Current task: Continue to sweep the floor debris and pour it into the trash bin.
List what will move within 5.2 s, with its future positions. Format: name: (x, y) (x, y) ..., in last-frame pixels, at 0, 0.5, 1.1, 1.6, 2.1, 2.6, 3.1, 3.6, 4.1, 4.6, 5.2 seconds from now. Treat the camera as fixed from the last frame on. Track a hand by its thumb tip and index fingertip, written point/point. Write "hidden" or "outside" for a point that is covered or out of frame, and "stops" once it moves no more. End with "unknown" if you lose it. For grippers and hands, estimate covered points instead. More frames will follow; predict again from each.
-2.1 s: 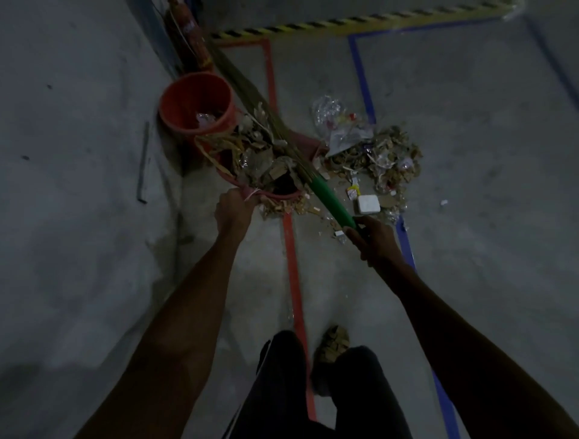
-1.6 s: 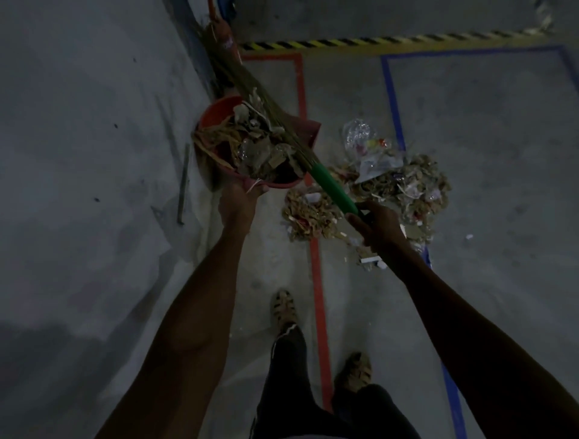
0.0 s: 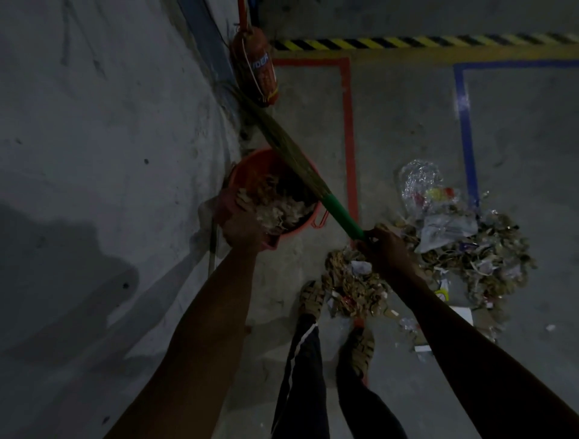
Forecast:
red plastic dustpan: hidden (243, 190) (297, 235) (320, 325) (364, 395) outside (355, 428) (322, 368) (348, 371) (384, 373) (368, 416)
grass broom with green handle: (327, 199) (339, 196) (399, 224) (437, 323) (475, 417) outside (452, 406) (377, 361) (410, 368) (463, 375) (421, 410)
pile of cardboard and paper scraps: (443, 264) (443, 264) (443, 264) (443, 264) (443, 264) (443, 264) (443, 264) (443, 264) (440, 277) (469, 305) (479, 356)
right hand: (357, 241)/(362, 234) (369, 245)/(374, 241) (421, 281)/(425, 274) (452, 381)/(453, 375) outside outside outside (394, 385)/(398, 384) (424, 392)/(426, 396) (476, 406)/(478, 407) (439, 433)/(443, 436)

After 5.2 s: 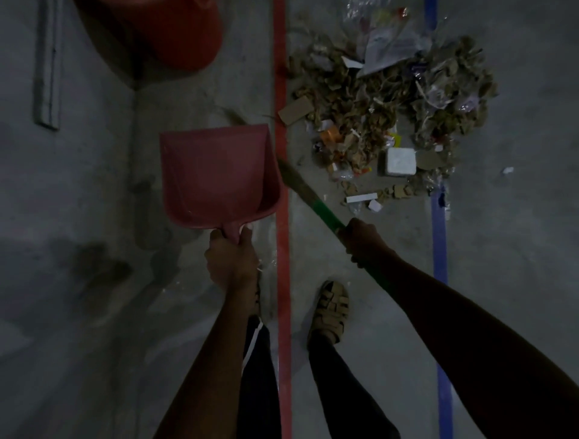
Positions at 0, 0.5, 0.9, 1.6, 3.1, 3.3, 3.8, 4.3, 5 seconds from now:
red plastic dustpan: (220, 177) (185, 218) (128, 278) (97, 279) (263, 86) (236, 45) outside outside outside
grass broom with green handle: (318, 206) (337, 196) (261, 261) (205, 244) (391, 102) (346, 67) (316, 62) (343, 87) outside
translucent white plastic bag: (392, 48) (392, 48) (392, 48) (392, 48) (392, 48) (392, 48) (392, 48) (392, 48) outside
pile of cardboard and paper scraps: (389, 104) (380, 115) (395, 103) (395, 103) (395, 103) (395, 103) (395, 103) (396, 93) (383, 26)
left hand: (246, 224)/(231, 233) (215, 265)/(198, 277) (162, 328)/(148, 338) (125, 332)/(115, 342) (289, 139)/(268, 160) (255, 97)/(239, 120) (224, 17)/(208, 35) (213, 14)/(197, 30) outside
right hand: (338, 230)/(345, 236) (353, 235)/(362, 241) (281, 290)/(289, 298) (228, 265)/(241, 269) (397, 157)/(404, 156) (352, 110)/(359, 126) (321, 88)/(327, 101) (331, 124)/(332, 139) outside/(322, 12)

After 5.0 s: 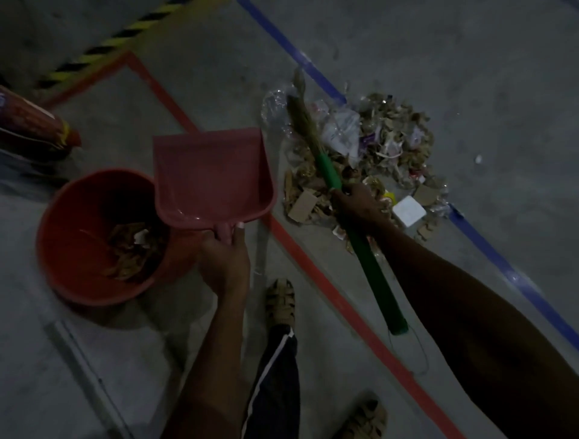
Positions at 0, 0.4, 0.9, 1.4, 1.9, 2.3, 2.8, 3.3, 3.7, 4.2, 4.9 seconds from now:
red plastic dustpan: (214, 179) (207, 128) (263, 185) (292, 275) (265, 263) (270, 248) (333, 246) (430, 300) (439, 332) (398, 325) (375, 349)
grass broom with green handle: (323, 159) (310, 153) (384, 226) (407, 279) (345, 270) (381, 245) (445, 191) (518, 229) (519, 258) (466, 257) (464, 271)
translucent white plastic bag: (342, 133) (335, 119) (382, 144) (392, 151) stops
crumpled clear plastic wrapper: (279, 107) (279, 107) (329, 151) (369, 192) (369, 192) (347, 165) (330, 162) stops
pile of cardboard and paper scraps: (366, 167) (357, 147) (389, 188) (402, 203) (402, 203) (394, 186) (368, 187) stops
left hand: (237, 222)/(223, 236) (225, 169)/(213, 188) (281, 234)/(263, 246) (315, 325)/(291, 333) (290, 308)/(275, 321) (292, 294)/(277, 309) (353, 297)/(338, 311) (452, 350)/(433, 360) (447, 377)/(423, 375) (398, 353)/(389, 360) (375, 378)/(351, 364)
right hand: (332, 187)/(336, 204) (314, 170)/(317, 176) (386, 253)/(388, 265) (420, 326)/(424, 332) (360, 298)/(365, 302) (400, 289)/(401, 287) (454, 253)/(462, 233) (530, 279)/(536, 258) (522, 303)/(531, 283) (460, 290)/(473, 276) (456, 292)/(460, 292)

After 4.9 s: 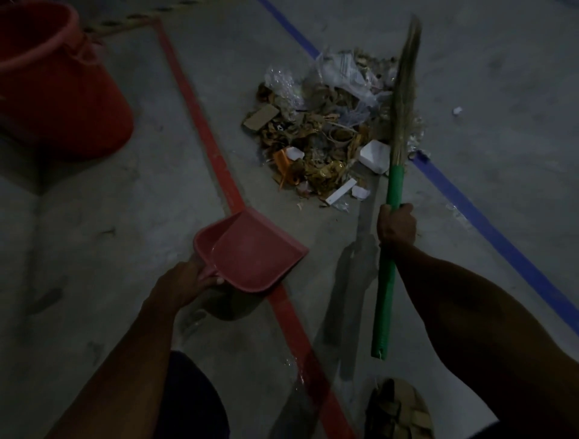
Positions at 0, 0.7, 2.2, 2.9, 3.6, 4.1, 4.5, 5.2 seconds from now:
red plastic dustpan: (250, 251) (293, 223) (331, 220) (320, 220) (303, 218) (243, 228) (219, 247) (230, 230)
grass broom with green handle: (396, 172) (404, 194) (424, 219) (374, 239) (388, 197) (334, 182) (334, 177) (321, 199)
white foam block: (375, 156) (375, 156) (327, 189) (308, 196) (301, 198) (244, 208) (220, 231) (228, 215)
pile of cardboard and paper scraps: (326, 131) (326, 131) (323, 125) (322, 127) (307, 127) stops
left hand: (228, 277)/(213, 267) (279, 248)/(264, 242) (309, 234)/(290, 236) (298, 235)/(281, 232) (278, 241)/(262, 242) (223, 256)/(208, 255) (197, 278)/(187, 271) (215, 254)/(196, 250)
right hand: (385, 206)/(395, 212) (402, 220)/(407, 219) (433, 253)/(437, 247) (400, 272)/(401, 263) (400, 240)/(409, 226) (349, 217)/(356, 206) (347, 215)/(359, 211) (341, 233)/(348, 225)

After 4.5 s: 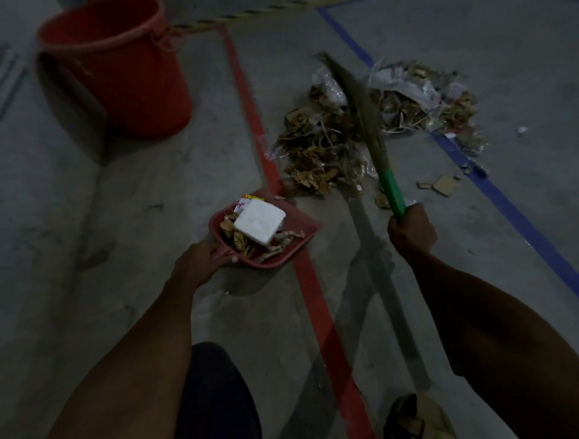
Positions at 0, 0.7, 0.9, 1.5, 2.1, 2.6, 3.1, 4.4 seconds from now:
red plastic dustpan: (263, 231) (274, 217) (280, 216) (277, 214) (280, 214) (273, 210) (249, 194) hidden
grass broom with green handle: (386, 177) (369, 199) (357, 205) (328, 213) (354, 206) (341, 212) (319, 192) hidden
white foam block: (260, 221) (270, 206) (275, 208) (273, 210) (272, 212) (266, 207) (243, 190) hidden
pile of cardboard and paper scraps: (362, 127) (360, 126) (368, 120) (379, 114) stops
left hand: (240, 256)/(228, 250) (257, 237)/(238, 232) (262, 235)/(245, 225) (263, 234)/(244, 225) (265, 236)/(245, 222) (263, 234)/(249, 223) (242, 221)/(225, 221) unknown
right hand: (396, 218)/(409, 216) (386, 237)/(395, 229) (378, 238)/(384, 232) (360, 236)/(361, 235) (372, 231)/(376, 228) (369, 239)/(371, 231) (349, 218)/(353, 208) unknown

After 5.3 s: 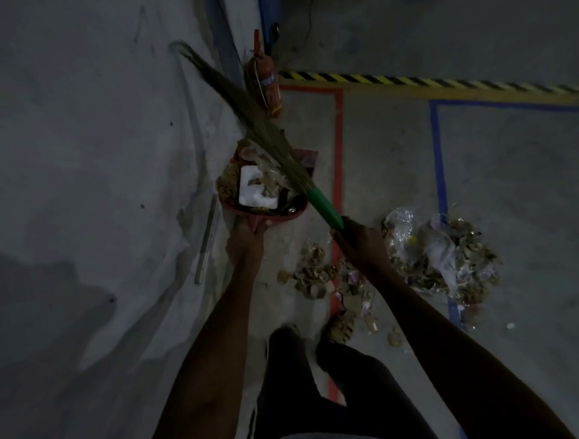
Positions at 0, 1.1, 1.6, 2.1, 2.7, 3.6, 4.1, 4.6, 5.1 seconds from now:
red plastic dustpan: (270, 186) (237, 169) (237, 156) (251, 164) (261, 263) (193, 358) (210, 384) (213, 393) (221, 384)
grass broom with green handle: (313, 194) (297, 159) (300, 147) (310, 164) (360, 265) (297, 350) (275, 369) (314, 364) (286, 370)
white foam block: (258, 186) (254, 163) hidden hidden hidden hidden hidden hidden hidden
pile of cardboard and paper scraps: (430, 267) (430, 267) (430, 267) (430, 267) (430, 267) (430, 267) (430, 267) (363, 351) (366, 352)
left hand: (267, 219)/(247, 222) (242, 164)/(244, 174) (243, 180)/(235, 180) (249, 189)/(237, 197) (270, 308)/(262, 314) (220, 397)/(203, 400) (234, 412)/(224, 417) (236, 420)/(225, 426) (243, 411)/(231, 417)
right hand: (335, 230)/(336, 224) (309, 186)/(312, 184) (310, 178)/(314, 174) (320, 196)/(323, 199) (370, 313)/(369, 314) (303, 387)/(310, 383) (284, 388)/(291, 389) (315, 383)/(317, 391) (293, 386)/(298, 389)

